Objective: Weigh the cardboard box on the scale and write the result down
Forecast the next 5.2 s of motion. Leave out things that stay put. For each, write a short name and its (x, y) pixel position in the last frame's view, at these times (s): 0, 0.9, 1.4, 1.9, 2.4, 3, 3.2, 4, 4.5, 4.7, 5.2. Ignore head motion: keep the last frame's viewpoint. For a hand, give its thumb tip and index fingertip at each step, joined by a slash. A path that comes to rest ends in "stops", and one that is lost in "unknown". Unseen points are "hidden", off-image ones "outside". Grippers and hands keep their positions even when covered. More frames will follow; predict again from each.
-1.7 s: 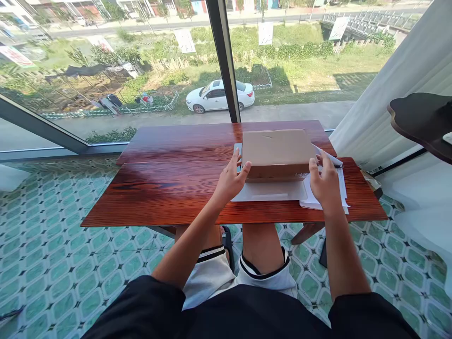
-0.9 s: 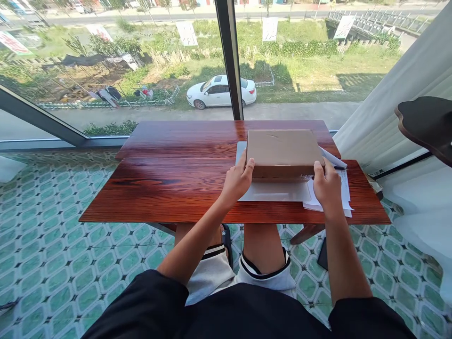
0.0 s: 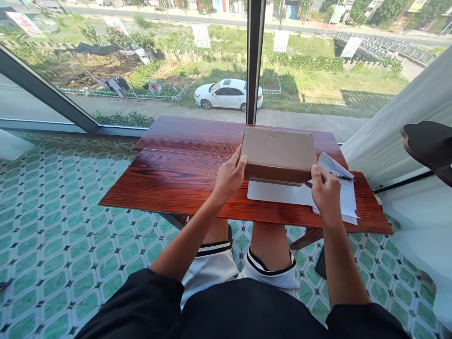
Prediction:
brown cardboard box: (278, 155) (232, 154) (218, 158) (219, 163) (218, 164) stops
left hand: (244, 156)/(245, 143) (187, 163)/(192, 149) (174, 165)/(178, 152) (175, 170)/(180, 159) (177, 170)/(181, 159) (188, 175)/(181, 155) (220, 180)/(228, 163) (336, 236)/(361, 237) (341, 233)/(361, 232) (342, 235)/(358, 233) (340, 237)/(357, 234)
right hand: (315, 166)/(306, 175) (260, 166)/(259, 170) (240, 168)/(242, 170) (238, 171)/(240, 173) (238, 171)/(239, 174) (269, 174)/(268, 170) (290, 173)/(287, 170) (343, 174)/(343, 169) (340, 178)/(342, 173) (340, 179)/(341, 176) (346, 179)/(344, 173)

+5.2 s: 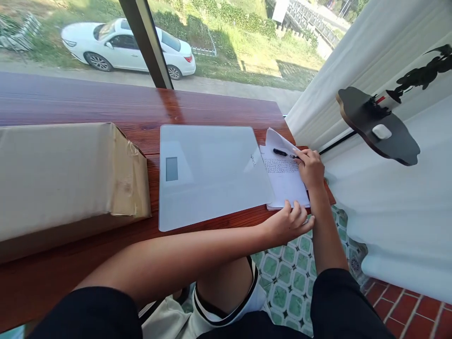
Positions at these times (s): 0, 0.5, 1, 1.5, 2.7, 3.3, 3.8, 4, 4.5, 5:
black pen: (287, 154) (330, 168) (330, 169) (328, 169) (327, 168) (327, 168) (328, 167) (328, 166) (333, 172) (292, 154)
right hand: (296, 157)/(293, 150) (315, 155)/(314, 158) (301, 162)/(305, 172) (300, 163)/(304, 173) (300, 163)/(303, 173) (301, 163)/(304, 172) (302, 163)/(303, 172) (302, 163)/(303, 172) (314, 154)/(308, 162) (308, 157)/(307, 153)

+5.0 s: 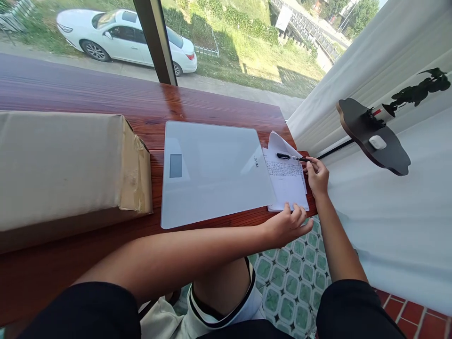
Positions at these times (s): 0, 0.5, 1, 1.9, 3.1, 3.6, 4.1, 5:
brown cardboard box: (71, 174) (71, 174) (71, 174) (71, 174) (71, 174) (71, 174) (71, 174) (61, 174)
left hand: (295, 233)/(312, 221) (299, 230)/(312, 221) (296, 229)/(312, 221) (283, 262)/(292, 264) outside unknown

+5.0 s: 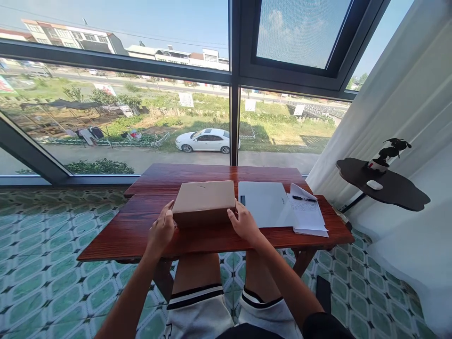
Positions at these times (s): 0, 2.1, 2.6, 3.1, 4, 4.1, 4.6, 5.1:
brown cardboard box: (205, 202) (203, 200) (209, 197) (236, 187) (270, 187) (271, 188) stops
left hand: (170, 214)/(174, 202) (169, 206)/(169, 201) (175, 203)/(174, 197) (207, 193)/(205, 187) (248, 191)/(243, 183) (249, 191)/(245, 184) stops
right hand: (228, 210)/(232, 199) (231, 202)/(227, 201) (239, 200)/(234, 198) (264, 196)/(259, 192) unknown

